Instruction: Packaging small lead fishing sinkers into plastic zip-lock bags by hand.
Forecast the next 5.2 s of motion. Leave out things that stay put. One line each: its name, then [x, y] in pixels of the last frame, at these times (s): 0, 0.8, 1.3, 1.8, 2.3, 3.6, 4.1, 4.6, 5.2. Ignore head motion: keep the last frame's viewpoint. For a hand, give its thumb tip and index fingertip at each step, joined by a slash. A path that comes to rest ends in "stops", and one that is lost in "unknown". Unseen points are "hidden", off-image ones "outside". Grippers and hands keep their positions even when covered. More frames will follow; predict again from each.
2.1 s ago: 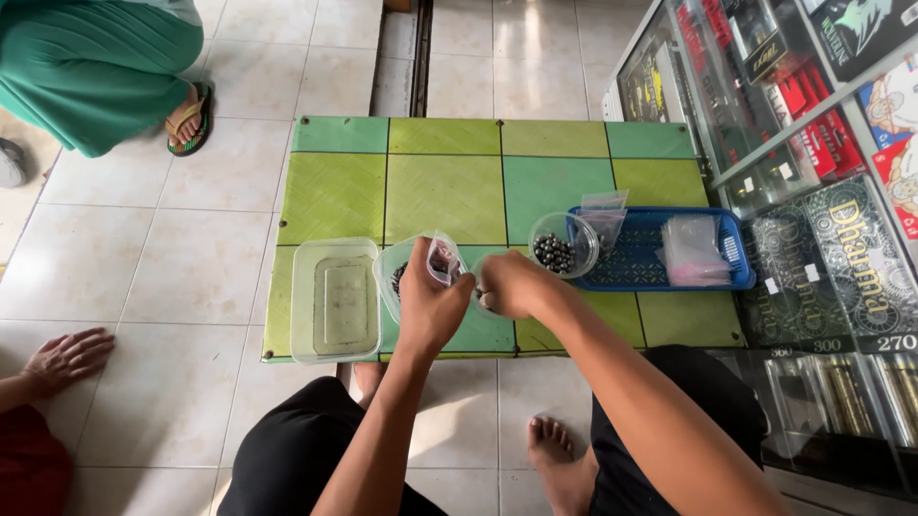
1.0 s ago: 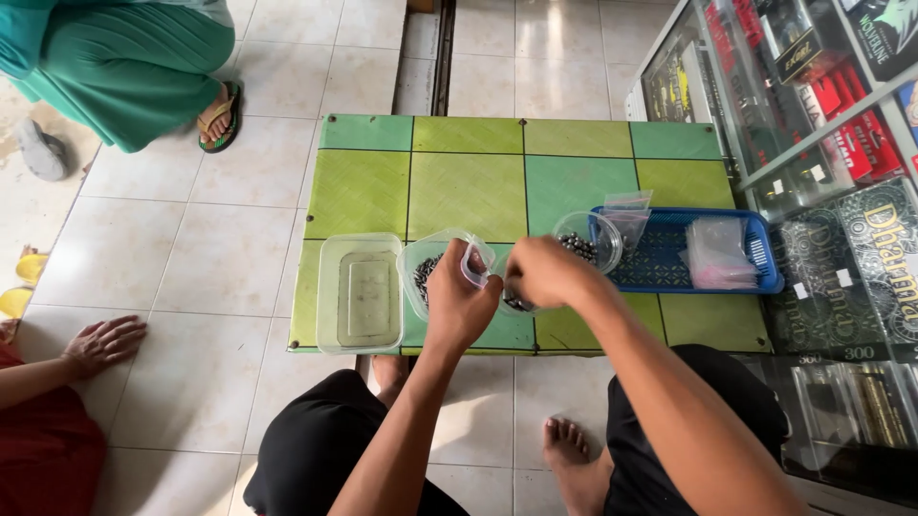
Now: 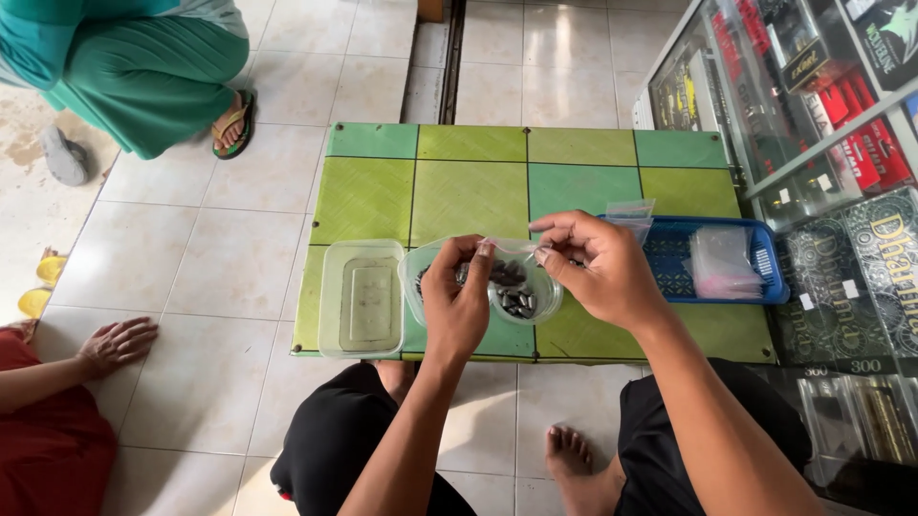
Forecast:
small clear zip-lock bag: [509, 267] [655, 251] [632, 256] stops
small clear zip-lock bag: hidden hidden hidden hidden [724, 257] [477, 279] [455, 295] [487, 294] [504, 268]
left hand: [485, 245]/[493, 246] [642, 339]/[649, 322] [636, 338]/[642, 297] [639, 340]/[639, 282] [654, 328]/[642, 268] [486, 299]/[470, 288] [435, 295]/[441, 283] [514, 323]/[491, 253] [528, 301]/[486, 241]
right hand: [542, 257]/[535, 228] [675, 246]/[667, 240] [646, 243]/[637, 242] [717, 277]/[704, 258] [727, 256]/[721, 248] [471, 288]/[473, 286] [471, 301]/[458, 279] [501, 278]/[481, 293] [530, 261]/[520, 276]

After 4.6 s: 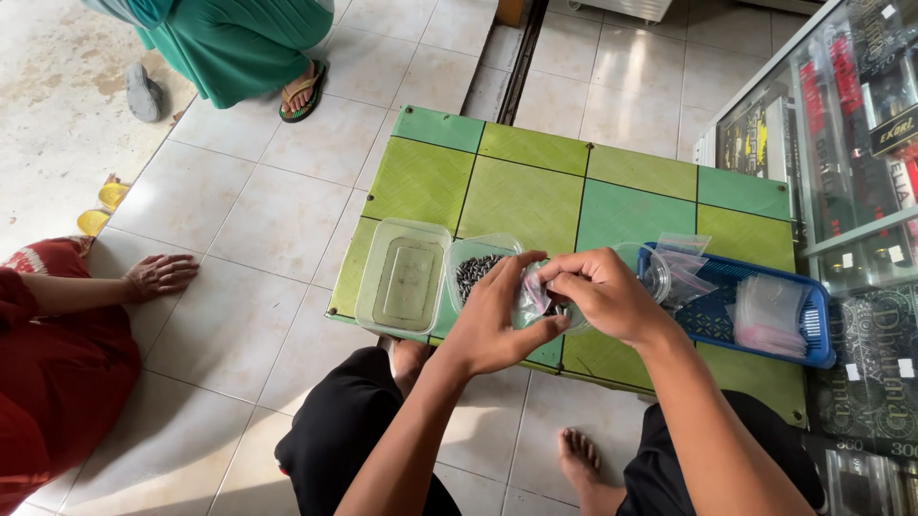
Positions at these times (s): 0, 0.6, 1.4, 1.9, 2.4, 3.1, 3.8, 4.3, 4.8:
small clear zip-lock bag: [536, 292] [555, 272] [526, 248] [511, 245] [510, 276] [493, 288] [516, 302] [524, 302] [522, 290]
left hand: [562, 324]/[548, 254] [574, 307]/[540, 243] [507, 285]/[492, 233] [487, 276]/[479, 234] [537, 297]/[510, 241] [520, 287]/[505, 266] [544, 315]/[521, 286] [544, 321]/[533, 302] [542, 304]/[530, 281]
right hand: [551, 280]/[529, 291] [584, 269]/[570, 282] [572, 238]/[556, 249] [552, 241]/[542, 245] [511, 301]/[504, 285] [544, 301]/[545, 308] [548, 303]/[546, 310] [549, 310]/[548, 309] [550, 313]/[546, 317]

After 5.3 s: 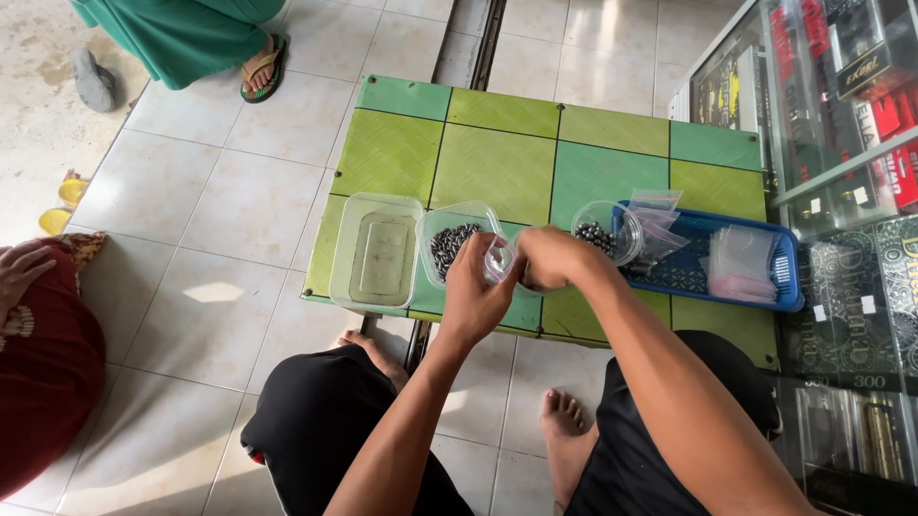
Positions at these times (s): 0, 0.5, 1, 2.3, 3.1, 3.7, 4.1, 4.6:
small clear zip-lock bag: [498, 259] [498, 255] [495, 254] [492, 253] [493, 251] [487, 246] [479, 249] [492, 248]
left hand: [518, 262]/[506, 244] [509, 262]/[502, 250] [509, 263]/[497, 250] [505, 261]/[498, 249] [503, 260]/[498, 247] [498, 258]/[493, 245] [495, 255]/[488, 244] [510, 257]/[495, 245]
right hand: [531, 275]/[524, 283] [524, 239]/[512, 225] [520, 276]/[518, 280] [528, 262]/[525, 269] [529, 261]/[524, 271] [502, 220]/[497, 214] [526, 261]/[525, 270] [534, 262]/[533, 268]

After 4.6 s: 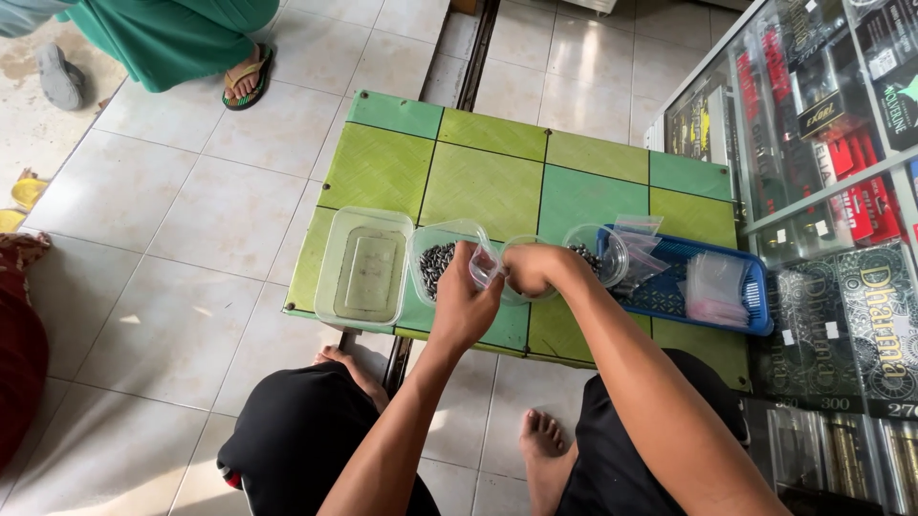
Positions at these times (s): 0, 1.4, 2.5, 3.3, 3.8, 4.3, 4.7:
right hand: [520, 280]/[518, 286] [504, 262]/[493, 247] [515, 273]/[513, 286] [516, 286]/[520, 283] [512, 274]/[523, 279] [529, 264]/[526, 269] [528, 261]/[518, 269]

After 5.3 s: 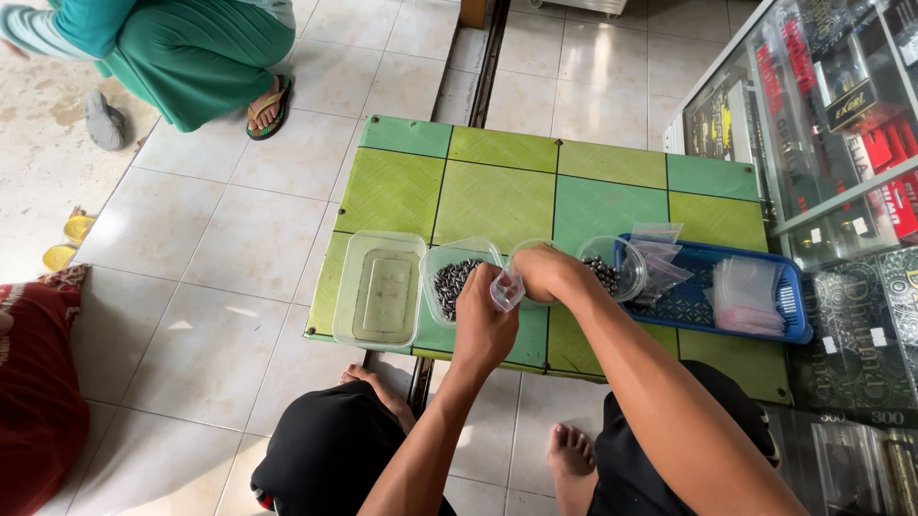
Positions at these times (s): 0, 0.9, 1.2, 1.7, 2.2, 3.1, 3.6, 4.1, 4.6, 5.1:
small clear zip-lock bag: [506, 290] [489, 282] [496, 284] stops
right hand: [540, 299]/[534, 300] [525, 288]/[528, 291] [538, 288]/[536, 288] [542, 286]/[525, 293] [531, 292]/[519, 294] [525, 287]/[518, 294] [539, 280]/[532, 291] [523, 255]/[523, 244] [527, 288]/[529, 291] [535, 284]/[530, 293]

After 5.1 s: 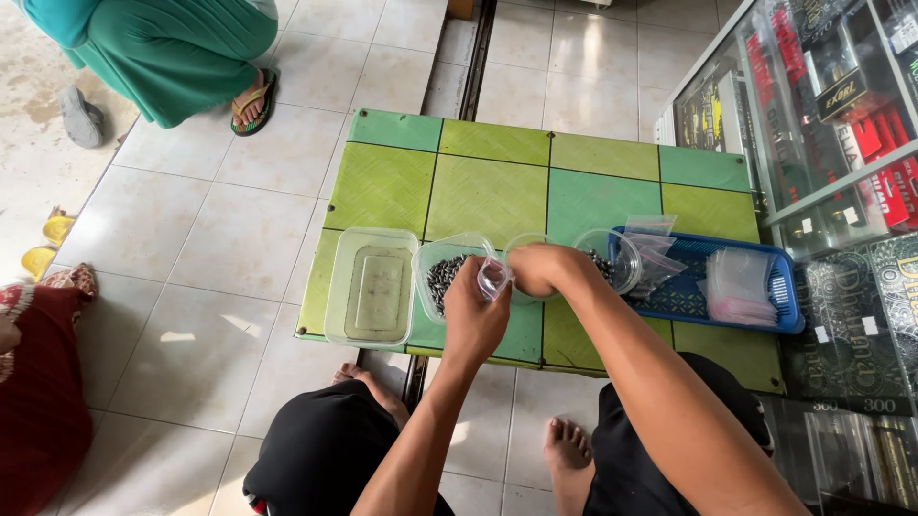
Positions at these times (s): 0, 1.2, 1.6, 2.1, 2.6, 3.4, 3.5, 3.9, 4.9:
small clear zip-lock bag: [492, 278] [493, 277] [469, 268] [468, 268] [489, 271] stops
small lead sinker: hidden hidden hidden hidden hidden [508, 238] [488, 255] hidden hidden
right hand: [529, 278]/[525, 287] [488, 266]/[494, 244] [521, 280]/[526, 289] [523, 278]/[523, 290] [530, 278]/[525, 289] [505, 242]/[504, 230] [493, 251]/[494, 240] [527, 283]/[522, 290] [528, 284]/[525, 289]

